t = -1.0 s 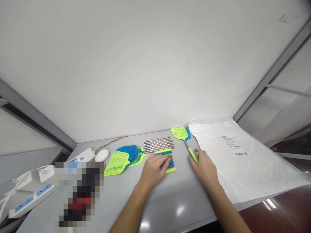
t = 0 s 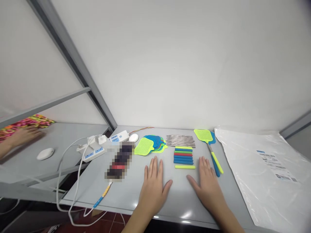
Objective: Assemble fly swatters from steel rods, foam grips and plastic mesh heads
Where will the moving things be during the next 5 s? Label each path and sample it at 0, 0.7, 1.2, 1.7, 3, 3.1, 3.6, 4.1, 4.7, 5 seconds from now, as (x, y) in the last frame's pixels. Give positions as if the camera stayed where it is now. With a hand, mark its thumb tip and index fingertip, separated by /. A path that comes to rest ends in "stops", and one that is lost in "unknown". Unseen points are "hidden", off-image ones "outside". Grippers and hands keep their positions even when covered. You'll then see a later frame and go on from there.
lime green foam grip: (185, 167) (185, 167) (185, 167) (185, 167) (191, 179) (192, 180) (191, 179) (190, 179) (188, 180) (190, 172)
telescopic steel rod: hidden hidden hidden hidden (207, 148) (206, 149) (203, 149) (196, 152) (196, 157) (199, 152)
left hand: (169, 180)/(163, 161) (170, 175)/(167, 160) (176, 172)/(176, 158) (173, 171)/(176, 167) (200, 162)/(198, 171) (202, 165)/(198, 172) (200, 162)/(195, 172) (196, 162)/(193, 171) (197, 164)/(193, 172) (187, 152)/(199, 169)
right hand: (190, 175)/(200, 158) (194, 164)/(197, 159) (179, 133)/(179, 132) (178, 134)/(177, 131) (206, 142)/(202, 150) (204, 143)/(202, 152) (199, 147)/(199, 157) (199, 149)/(202, 138) (201, 145)/(201, 145) (204, 141)/(202, 143)

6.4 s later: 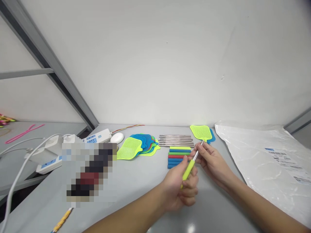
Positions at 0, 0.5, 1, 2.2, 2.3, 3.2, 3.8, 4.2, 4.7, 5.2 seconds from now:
lime green foam grip: (188, 172) (202, 157) (207, 164) (205, 168) (202, 172) (202, 185) (212, 186) (206, 186) (198, 178) (213, 163)
telescopic steel rod: (198, 151) (213, 142) (215, 145) (193, 138) (186, 144) (177, 161) (194, 155) (181, 163) (172, 155) (184, 160)
lime green mesh swatter head: (129, 148) (129, 148) (129, 148) (129, 148) (132, 148) (131, 133) (160, 193) (168, 215) (161, 203) (154, 184)
left hand: (185, 154)/(195, 174) (193, 163)/(199, 176) (200, 172)/(193, 187) (141, 139)/(142, 135) (139, 149)/(138, 139) (119, 132)/(122, 126) (175, 158)/(173, 165) (179, 162)/(188, 164) (167, 154)/(177, 158) (162, 147)/(165, 159)
right hand: (200, 145)/(196, 150) (216, 133)/(211, 138) (214, 136)/(206, 144) (198, 156)/(191, 164) (195, 162)/(189, 172) (191, 179)/(188, 185) (201, 174)/(200, 181) (192, 180)/(193, 186) (189, 175)/(183, 172) (203, 162)/(204, 164)

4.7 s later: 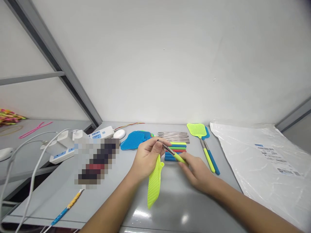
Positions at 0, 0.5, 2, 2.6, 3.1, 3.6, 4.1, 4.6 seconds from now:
lime green foam grip: (188, 166) (201, 153) (194, 154) (192, 159) (195, 155) (195, 156) stops
telescopic steel rod: (167, 148) (177, 151) (173, 156) (171, 166) (173, 160) (173, 161) stops
lime green mesh swatter head: (155, 181) (151, 171) (144, 169) (142, 174) (147, 177) (146, 177) stops
left hand: (161, 142)/(169, 147) (157, 139)/(161, 150) (155, 168)/(157, 155) (155, 179)/(154, 161) (161, 168)/(163, 165) (162, 168)/(163, 168) stops
right hand: (180, 164)/(176, 162) (192, 152)/(194, 154) (187, 156)/(196, 158) (184, 163)/(195, 165) (187, 158)/(197, 161) (188, 160)/(198, 161) stops

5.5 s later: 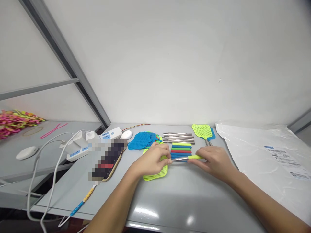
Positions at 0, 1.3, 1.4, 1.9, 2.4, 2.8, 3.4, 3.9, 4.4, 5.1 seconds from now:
lime green foam grip: (200, 157) (205, 151) (206, 150) (188, 175) (193, 188) (220, 193) (231, 188) (257, 187) (222, 169) (232, 169)
telescopic steel rod: (180, 159) (182, 153) (182, 150) (164, 170) (171, 177) (169, 172) (175, 166) (184, 159) (161, 146) (157, 147)
lime green mesh swatter head: (155, 166) (156, 162) (153, 155) (132, 161) (141, 163) (120, 152) (128, 149) (123, 137) (100, 125) (82, 122)
left hand: (172, 161)/(169, 165) (168, 155)/(167, 144) (145, 146)/(141, 133) (150, 161)/(162, 153) (159, 165)/(174, 166) (137, 151)/(148, 153) (149, 152)/(161, 158) (165, 150)/(177, 152) (153, 142)/(163, 146) (152, 142)/(164, 145)
right hand: (190, 160)/(202, 161) (199, 153)/(201, 151) (199, 151)/(201, 149) (182, 176)/(182, 173) (176, 184)/(183, 194) (191, 183)/(204, 193) (178, 168)/(182, 175) (197, 165)/(203, 174) (190, 161)/(191, 165) (196, 161)/(198, 166)

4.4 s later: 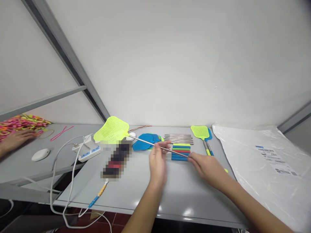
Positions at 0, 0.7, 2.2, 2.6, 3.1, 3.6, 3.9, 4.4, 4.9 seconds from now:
lime green foam grip: (216, 167) (224, 167) (237, 171) (230, 160) (227, 159) (219, 162) (210, 160) (224, 154) (230, 152)
telescopic steel rod: (164, 148) (161, 148) (144, 148) (148, 149) (139, 144) (133, 143) (130, 139) (139, 146) (145, 147)
lime green mesh swatter head: (112, 131) (98, 129) (44, 123) (57, 138) (42, 129) (32, 119) (42, 116) (47, 137) (59, 139)
left hand: (158, 145)/(166, 148) (157, 145)/(167, 148) (135, 143)/(143, 145) (160, 148)/(168, 150) (152, 144)/(161, 144) (158, 145)/(167, 149) (151, 142)/(159, 145) (127, 141)/(136, 141) (134, 143)/(143, 143)
right hand: (190, 161)/(190, 164) (194, 161)/(196, 164) (207, 165)/(209, 168) (199, 160)/(200, 159) (198, 157)/(199, 158) (197, 159)/(199, 160) (204, 160)/(210, 163) (221, 155)/(218, 151) (224, 154)/(219, 148)

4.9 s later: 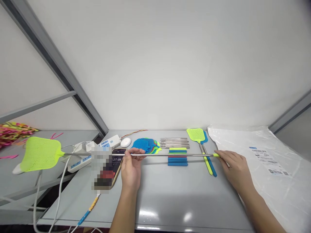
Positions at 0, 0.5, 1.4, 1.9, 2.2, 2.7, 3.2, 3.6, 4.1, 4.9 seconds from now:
lime green foam grip: (225, 155) (225, 159) (211, 170) (206, 172) (207, 171) (194, 176) (199, 174) (197, 176) (188, 173) (232, 174)
telescopic steel rod: (140, 155) (137, 155) (140, 147) (151, 146) (153, 150) (161, 156) (174, 157) (173, 158) (169, 151) (199, 159)
lime green mesh swatter head: (41, 154) (45, 149) (63, 119) (88, 114) (95, 125) (126, 134) (143, 137) (145, 139) (156, 137) (183, 156)
left hand: (127, 152)/(137, 151) (141, 152)/(148, 153) (163, 151)/(172, 153) (181, 155)/(188, 153) (127, 141)/(139, 141) (149, 145)/(156, 155) (172, 152)/(180, 150) (145, 139)/(146, 135) (157, 135)/(154, 133) (176, 146)/(181, 156)
right hand: (220, 158)/(215, 152) (218, 160)/(214, 156) (202, 170)/(199, 167) (197, 170)/(195, 169) (199, 171)/(197, 169) (188, 173)/(186, 172) (189, 170)/(189, 171) (187, 171)/(187, 174) (188, 172)/(177, 153) (194, 160)/(186, 155)

